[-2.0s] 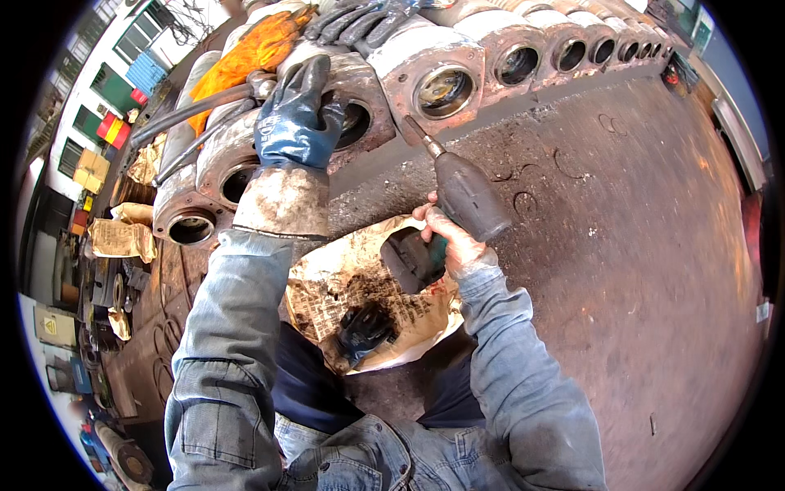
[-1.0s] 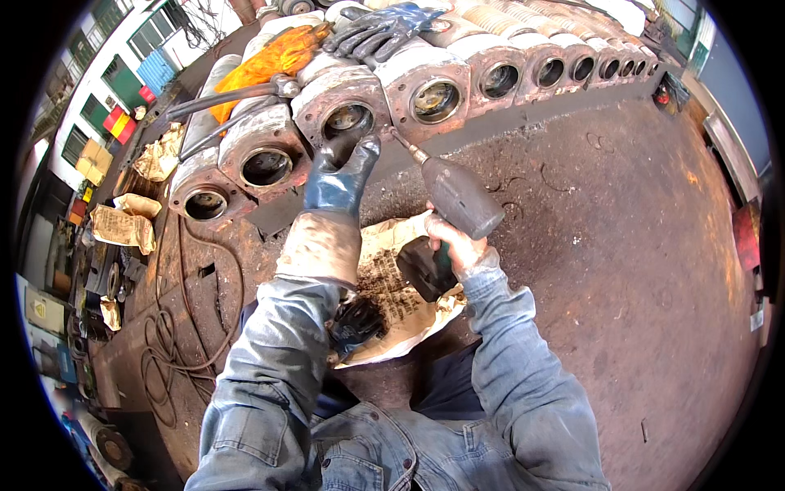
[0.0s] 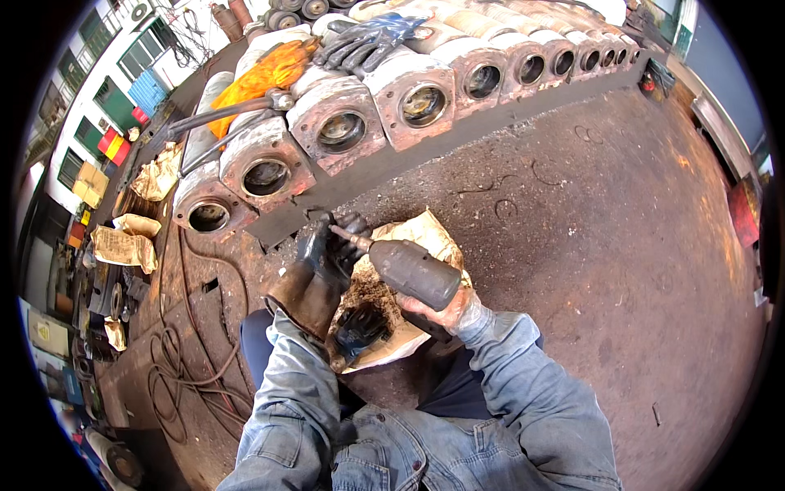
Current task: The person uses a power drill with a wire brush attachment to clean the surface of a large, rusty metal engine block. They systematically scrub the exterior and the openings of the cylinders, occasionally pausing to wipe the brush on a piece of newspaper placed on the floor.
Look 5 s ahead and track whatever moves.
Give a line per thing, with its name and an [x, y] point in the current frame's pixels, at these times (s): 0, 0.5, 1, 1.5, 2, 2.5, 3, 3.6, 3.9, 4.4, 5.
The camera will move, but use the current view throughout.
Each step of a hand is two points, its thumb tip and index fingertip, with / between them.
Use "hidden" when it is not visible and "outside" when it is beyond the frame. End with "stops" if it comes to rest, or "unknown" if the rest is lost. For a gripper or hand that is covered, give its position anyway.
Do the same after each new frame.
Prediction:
cordless power drill: [413, 274] [454, 211] [439, 189] [466, 185] [462, 187] [450, 190] [470, 186] [419, 245] [404, 264] stops
metal drill bit with socket: [351, 238] [427, 159] [425, 138] [435, 143] [432, 142] [426, 142] [437, 145] [374, 209] [359, 230] [355, 234] hidden
left hand: [324, 225]/[345, 229] [340, 153]/[329, 131] [328, 102]/[326, 78] [326, 102]/[326, 79] [327, 103]/[325, 80] [328, 100]/[327, 80] [367, 127]/[354, 103] [370, 245]/[364, 217] [350, 243]/[360, 218] [333, 245]/[342, 221] [323, 219]/[338, 208]
right hand: [397, 304]/[390, 267] [426, 223]/[435, 214] [411, 195]/[428, 176] [438, 195]/[435, 192] [430, 199]/[431, 193] [425, 198]/[430, 194] [444, 202]/[445, 198] [408, 273]/[401, 240] [417, 253]/[400, 250] [409, 269]/[390, 260] [412, 265]/[394, 264]

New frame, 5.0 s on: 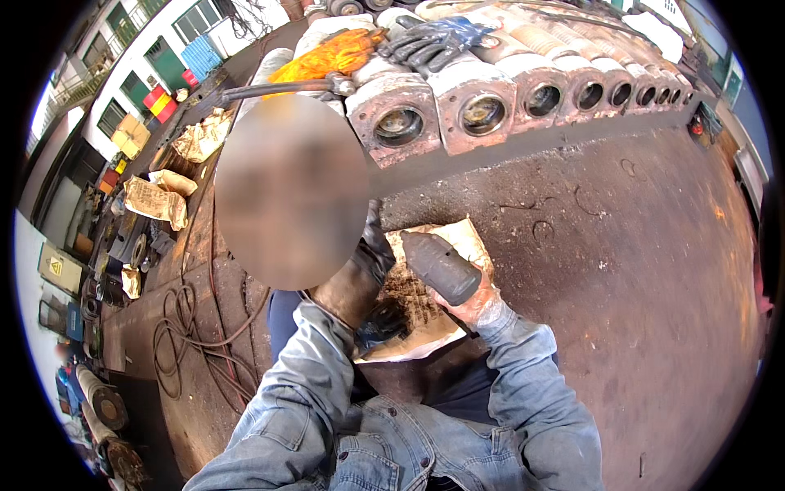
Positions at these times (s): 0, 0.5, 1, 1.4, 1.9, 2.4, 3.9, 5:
cordless power drill: [440, 268] [468, 253] [457, 248] [452, 239] [475, 251] [433, 248] [535, 172] [554, 161]
metal drill bit with socket: hidden hidden [346, 166] [315, 157] [351, 182] [390, 209] [523, 112] [520, 108]
left hand: [377, 210]/[394, 203] [362, 161]/[367, 155] [344, 174]/[341, 170] [330, 179]/[324, 178] [340, 187]/[369, 202] [382, 187]/[401, 183] [411, 104]/[410, 71] [410, 104]/[408, 73]
right hand: [453, 272]/[435, 267] [439, 279]/[442, 253] [438, 276]/[440, 257] [432, 274]/[434, 254] [433, 265]/[436, 241] [422, 276]/[417, 245] [499, 179]/[505, 173] [525, 175]/[533, 162]

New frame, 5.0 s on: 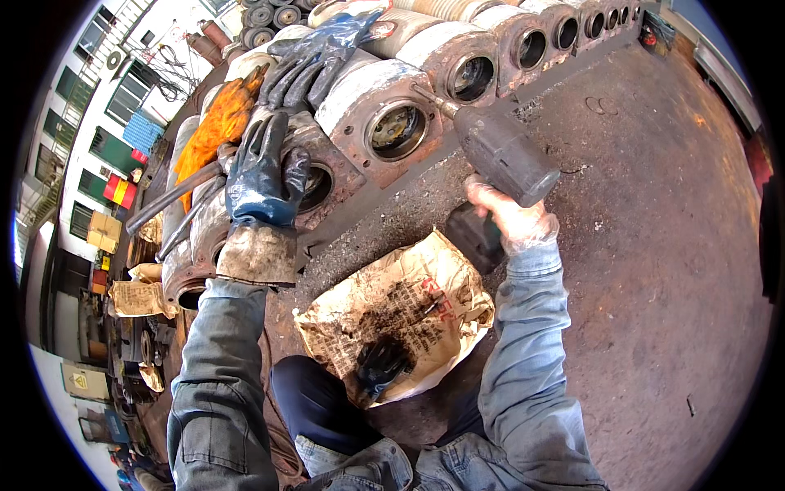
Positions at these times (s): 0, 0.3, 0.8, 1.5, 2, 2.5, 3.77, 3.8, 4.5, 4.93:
cordless power drill: [503, 157] [500, 159] [501, 169] [463, 303] [388, 351] [381, 354] [388, 351] [374, 351] [378, 341] [375, 339]
metal drill bit with socket: [438, 102] [436, 102] [437, 108] [383, 253] [313, 330] [301, 352] [248, 240] [227, 233] [294, 322] [311, 319]
left hand: [299, 156]/[282, 119] [297, 152]/[282, 117] [296, 152]/[280, 117] [338, 243]/[355, 233] [293, 324]/[310, 304] [282, 370]/[284, 347] [251, 259]/[261, 246] [249, 248]/[257, 239] [276, 291]/[292, 305] [284, 301]/[309, 292]
right hand: [469, 190]/[477, 166] [467, 190]/[473, 172] [469, 200]/[472, 178] [438, 343]/[434, 307] [383, 371]/[366, 336] [376, 381]/[355, 349] [370, 373]/[360, 335] [368, 374]/[358, 334] [370, 371]/[349, 330] [371, 368]/[348, 338]

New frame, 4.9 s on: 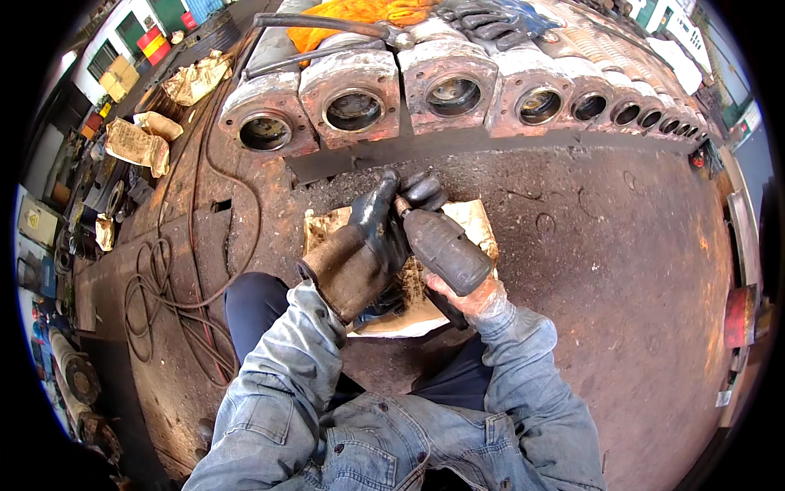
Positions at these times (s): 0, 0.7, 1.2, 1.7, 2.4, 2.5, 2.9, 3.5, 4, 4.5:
cordless power drill: [446, 250] [395, 245] [362, 256] [406, 263] [417, 259] [415, 262] [498, 214] [475, 271] [458, 315] hidden
metal drill bit with socket: [401, 205] [347, 209] [313, 231] [358, 227] [369, 221] [369, 221] [346, 210] hidden hidden hidden
left hand: [388, 175]/[422, 178] [339, 184]/[376, 193] [298, 206]/[329, 213] [342, 200]/[372, 214] [363, 193]/[390, 210] [363, 190]/[391, 203] [345, 191]/[363, 205] [388, 288]/[381, 289] [415, 281]/[408, 279] [423, 308]/[418, 303]
right hand: [426, 278]/[421, 239] [389, 262]/[379, 249] [360, 285]/[361, 267] [395, 285]/[396, 262] [415, 276]/[405, 259] [425, 264]/[407, 253] [469, 242]/[469, 218] [468, 273]/[469, 259] [445, 302]/[451, 291] unknown

